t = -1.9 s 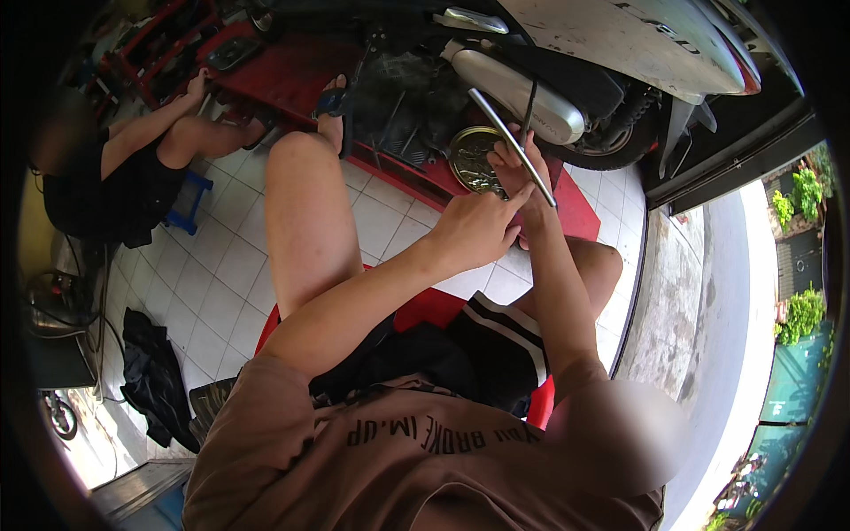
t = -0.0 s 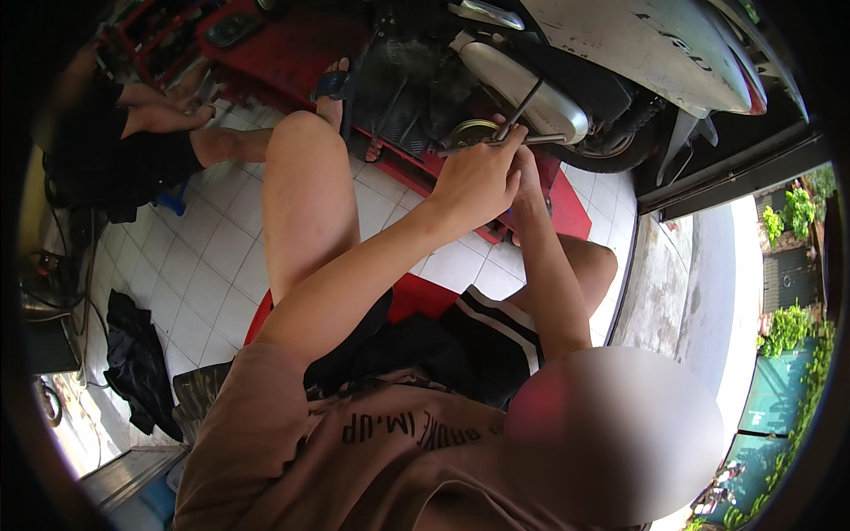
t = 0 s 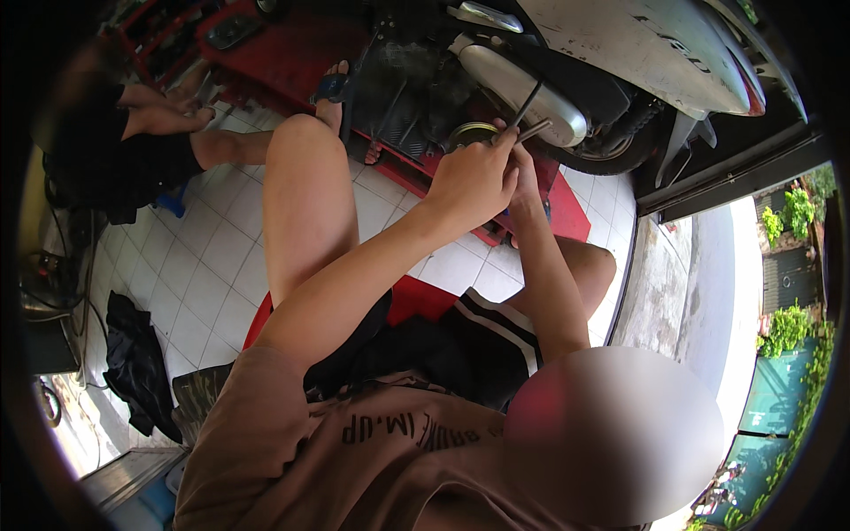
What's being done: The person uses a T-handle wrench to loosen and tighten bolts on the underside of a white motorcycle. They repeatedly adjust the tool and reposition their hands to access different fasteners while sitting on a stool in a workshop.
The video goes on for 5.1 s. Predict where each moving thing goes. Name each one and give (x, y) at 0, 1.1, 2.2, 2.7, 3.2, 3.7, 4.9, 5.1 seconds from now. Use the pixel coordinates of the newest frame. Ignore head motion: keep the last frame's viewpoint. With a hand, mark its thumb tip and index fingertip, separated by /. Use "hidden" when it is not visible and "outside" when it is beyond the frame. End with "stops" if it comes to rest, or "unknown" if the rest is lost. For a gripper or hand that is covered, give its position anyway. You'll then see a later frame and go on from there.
metal T-handle wrench: (513, 129) (541, 146) (514, 205) (511, 151) (525, 212) (535, 210) (521, 153) (536, 160)
left hand: (511, 172)/(513, 127) (496, 164)/(495, 163) (492, 231)/(495, 229) (485, 189)/(484, 182) (520, 247)/(516, 247) (518, 243)/(510, 238) (491, 168)/(474, 174) (501, 171)/(498, 166)
right hand: (515, 127)/(493, 123) (539, 77)/(539, 80) (497, 156)/(494, 161) (513, 104)/(498, 95) (504, 156)/(495, 161) (497, 199)/(509, 199) (530, 114)/(521, 117) (519, 109)/(496, 127)

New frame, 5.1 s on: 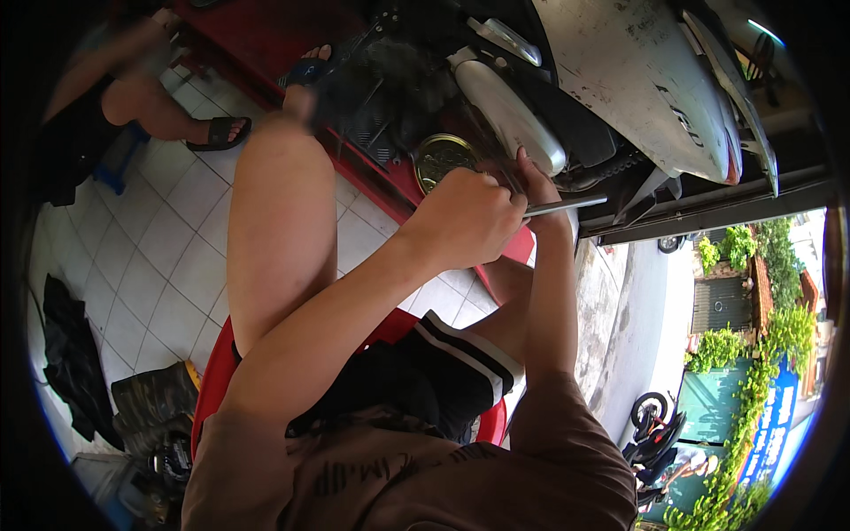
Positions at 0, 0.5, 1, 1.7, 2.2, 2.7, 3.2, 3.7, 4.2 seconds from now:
metal T-handle wrench: (531, 207) (507, 178) (478, 135) (467, 118) (458, 129) (467, 135) (471, 122) (469, 133) (456, 131)
left hand: (503, 219)/(499, 212) (495, 204)/(485, 193) (484, 143)/(450, 135) (478, 109)/(483, 168) (480, 112)/(498, 174) (478, 147)/(457, 130) (463, 100)/(466, 136) (489, 128)/(506, 157) (448, 160)/(433, 100)
right hand: (518, 147)/(489, 159) (505, 145)/(487, 135) (504, 126)/(482, 120) (493, 141)/(470, 135) (474, 112)/(450, 109) (483, 113)/(465, 120) (480, 113)/(467, 125) (473, 115)/(453, 118) (472, 117)/(455, 114)

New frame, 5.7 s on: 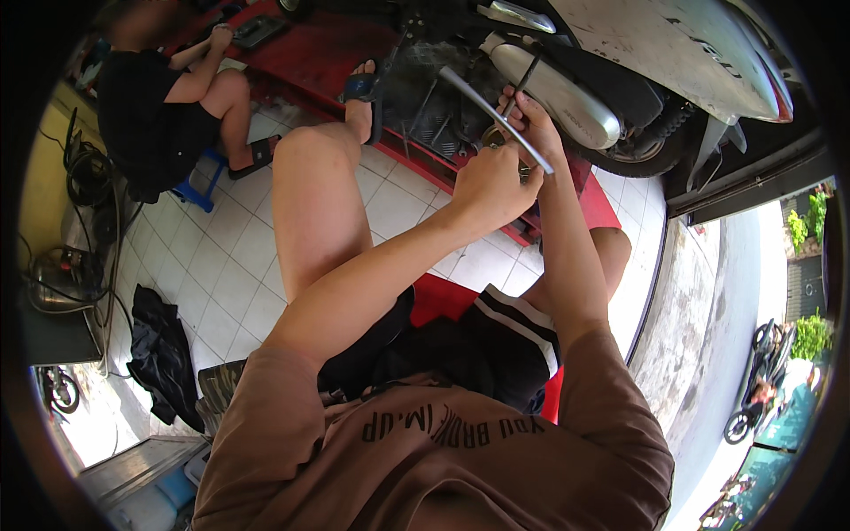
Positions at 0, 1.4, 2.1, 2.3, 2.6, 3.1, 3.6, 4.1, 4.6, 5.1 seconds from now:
metal T-handle wrench: (503, 117) (514, 113) (511, 121) (522, 124) (518, 114) (517, 104) (512, 111) (503, 104) (515, 114) (513, 114)
left hand: (530, 171)/(502, 122) (524, 146)/(512, 99) (518, 172)/(494, 116) (531, 188)/(542, 142) (507, 133)/(489, 137) (536, 140)/(520, 112) (514, 155)/(487, 117) (531, 165)/(510, 111) (531, 176)/(520, 133) (523, 154)/(504, 118)
right hand: (519, 92)/(506, 93) (530, 88)/(517, 88) (529, 90)/(516, 88) (537, 92)/(524, 88) (536, 89)/(521, 85) (521, 96)/(506, 98) (523, 93)/(508, 91) (519, 91)/(504, 94) (530, 88)/(516, 88) (531, 88)/(516, 88)

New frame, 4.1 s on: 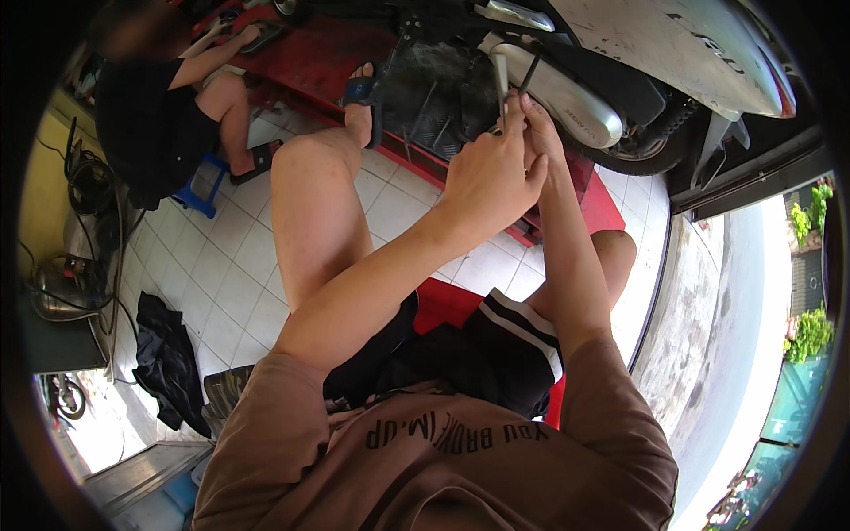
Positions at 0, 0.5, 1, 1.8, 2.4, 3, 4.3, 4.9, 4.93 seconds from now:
metal T-handle wrench: (509, 106) (520, 115) (519, 116) (528, 118) (574, 148) (594, 175) (573, 156) (535, 136) (530, 132)
left hand: (538, 170)/(515, 114) (538, 180)/(526, 136) (529, 158)/(510, 121) (556, 198)/(533, 204) (491, 223)/(482, 213) (539, 53)/(522, 48) (539, 178)/(535, 178) (526, 166)/(515, 165) (521, 157)/(510, 160)
right hand: (525, 93)/(509, 95) (536, 89)/(521, 89) (536, 90)/(521, 89) (544, 88)/(528, 88) (567, 125)/(568, 140) (593, 166)/(589, 187) (572, 151)/(565, 164) (535, 97)/(528, 109) (532, 95)/(524, 107)

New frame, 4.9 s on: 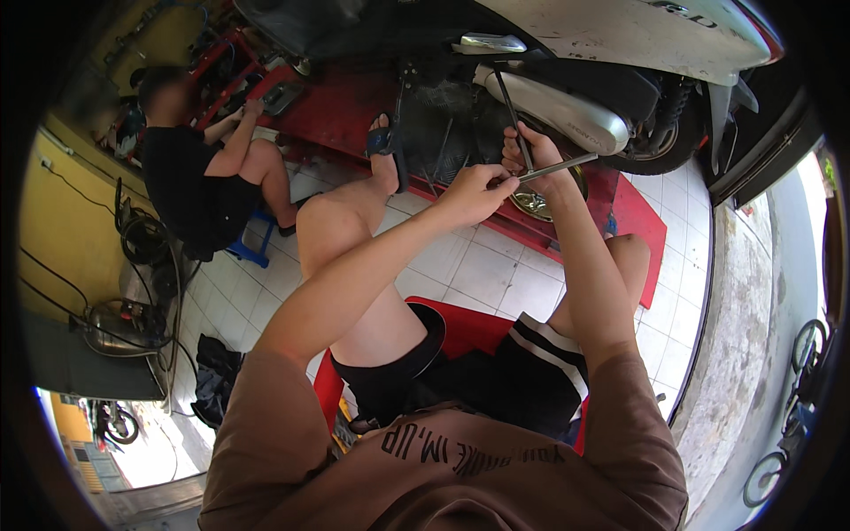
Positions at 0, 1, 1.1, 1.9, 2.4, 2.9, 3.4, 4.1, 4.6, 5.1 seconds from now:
metal T-handle wrench: (526, 157) (448, 132) (451, 132) (471, 137) (467, 131) (454, 156) (438, 147) (451, 148) (455, 150) (457, 142)
left hand: (519, 183)/(512, 188) (432, 150)/(412, 131) (435, 153)/(420, 134) (459, 162)/(454, 152) (457, 132)/(490, 147) (446, 159)/(472, 175) (428, 154)/(422, 135) (434, 181)/(436, 174) (449, 186)/(449, 179) (465, 163)/(456, 141)
right hand: (524, 121)/(517, 133) (468, 167)/(461, 170) (469, 168)/(464, 165) (495, 140)/(492, 128) (535, 141)/(522, 156) (479, 142)/(462, 148) (438, 143)/(435, 151) (449, 144)/(443, 152) (454, 145)/(452, 155) (459, 125)/(452, 134)

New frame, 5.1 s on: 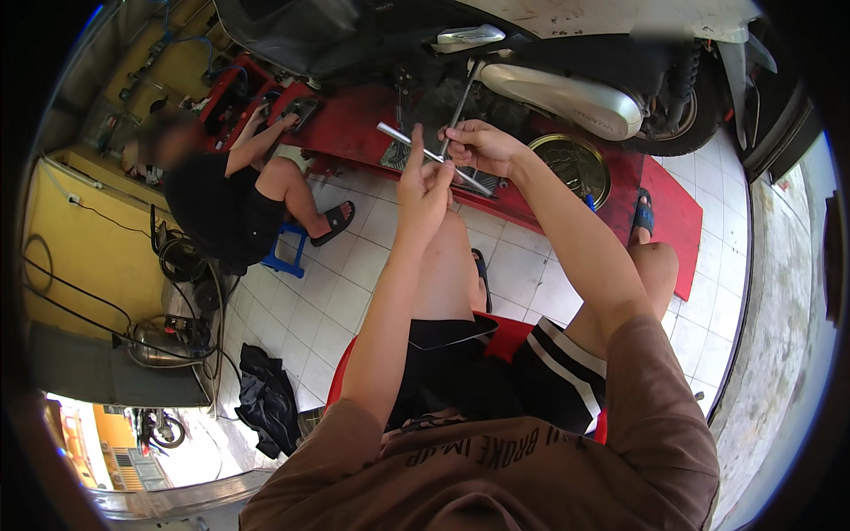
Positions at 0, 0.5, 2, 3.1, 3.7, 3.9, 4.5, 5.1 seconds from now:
left hand: (454, 169)/(444, 145) (453, 170)/(454, 153) (441, 185)/(445, 169) (434, 174)/(411, 143) (465, 208)/(447, 169) (453, 182)/(427, 151) (455, 170)/(440, 149) (468, 194)/(452, 171)
right hand: (446, 127)/(441, 138) (449, 115)/(442, 123) (457, 116)/(446, 118) (432, 129)/(424, 135) (440, 121)/(436, 131) (443, 124)/(439, 134) (447, 122)/(441, 130) (453, 131)/(455, 143)

